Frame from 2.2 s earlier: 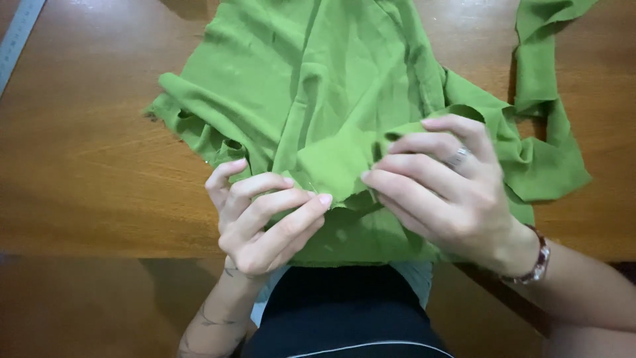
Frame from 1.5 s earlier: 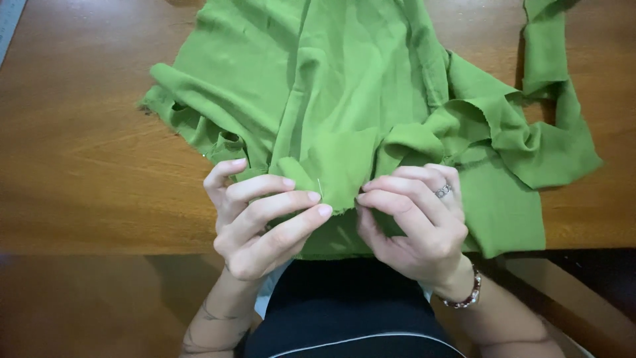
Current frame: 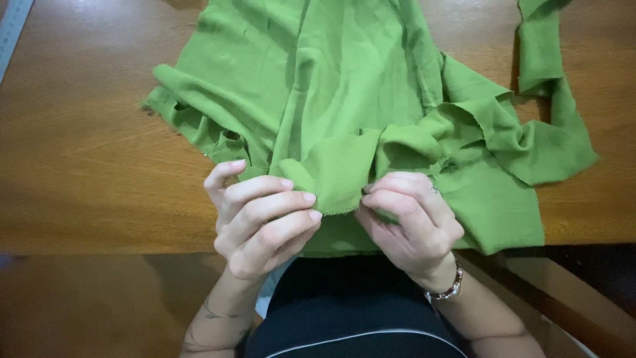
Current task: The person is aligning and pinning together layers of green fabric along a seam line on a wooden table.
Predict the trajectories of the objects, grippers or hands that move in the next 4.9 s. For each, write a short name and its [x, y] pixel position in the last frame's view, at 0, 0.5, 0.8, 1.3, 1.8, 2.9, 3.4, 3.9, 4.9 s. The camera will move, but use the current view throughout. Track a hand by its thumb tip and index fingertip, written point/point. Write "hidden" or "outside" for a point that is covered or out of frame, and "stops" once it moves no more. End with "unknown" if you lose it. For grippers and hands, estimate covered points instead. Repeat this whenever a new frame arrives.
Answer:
left hand: [317, 212]/[316, 215] [316, 211]/[315, 216] [316, 210]/[316, 215] [318, 211]/[317, 216] [317, 212]/[317, 215] [337, 206]/[345, 213] [337, 194]/[350, 186] [396, 187]/[407, 179] [362, 193]/[377, 196]
right hand: [356, 190]/[368, 197] [353, 198]/[373, 200] [356, 200]/[374, 201] [354, 203]/[371, 203] [351, 200]/[362, 205] [387, 177]/[385, 183] [381, 185]/[381, 192] [390, 183]/[399, 198] [377, 187]/[382, 195]

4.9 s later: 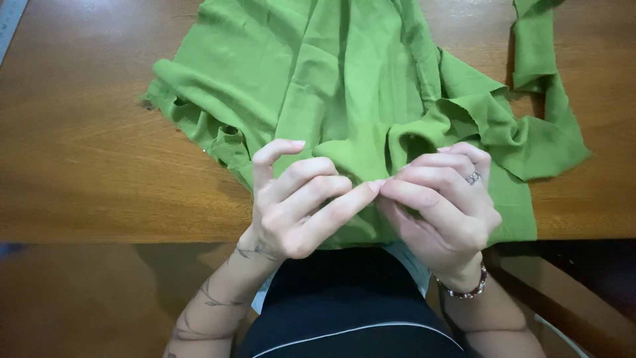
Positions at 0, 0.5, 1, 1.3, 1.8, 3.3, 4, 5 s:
green fabric garment piece: [324, 99] [314, 96] [293, 107] [292, 86] [295, 85] [316, 90] [320, 93] [349, 85]
long green fabric strip: [526, 140] [524, 138] outside outside outside [530, 131] [535, 133] [602, 144]
sewing pin: hidden hidden hidden hidden outside [364, 184] [361, 182] hidden
left hand: [359, 182]/[374, 185] [354, 185]/[360, 185] [353, 186]/[354, 193] [350, 184]/[354, 185] [339, 177]/[344, 184] [344, 187]/[357, 187] [350, 189]/[356, 190] [367, 173]/[383, 171]
right hand: [374, 177]/[379, 186] [366, 176]/[373, 177] [262, 26]/[253, 4] outside outside [380, 192]/[379, 195] [378, 210]/[367, 208] [432, 156]/[426, 163]

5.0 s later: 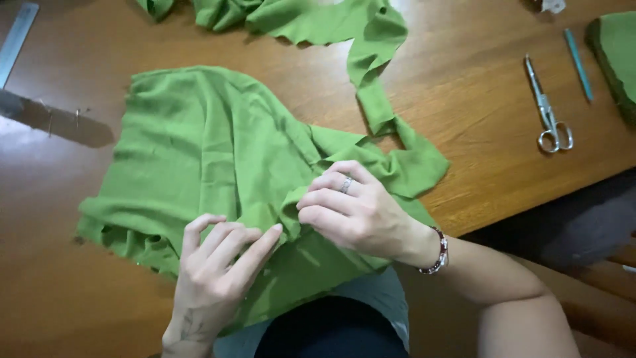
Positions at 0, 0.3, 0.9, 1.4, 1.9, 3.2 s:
green fabric garment piece: [229, 179] [231, 174] [217, 185] [208, 179] [206, 176] [217, 182]
long green fabric strip: [407, 167] [410, 162] [385, 151] [344, 164] [365, 177] [357, 170]
left hand: [266, 237]/[278, 232] [250, 237]/[267, 236] [233, 241]/[244, 243] [226, 233]/[236, 237] [228, 229]/[239, 235] [222, 240]/[237, 246]
right hand: [302, 210]/[305, 216] [306, 205]/[311, 205] [317, 194]/[312, 183] [336, 178]/[291, 134] [324, 173]/[300, 136] [305, 206]/[284, 199]

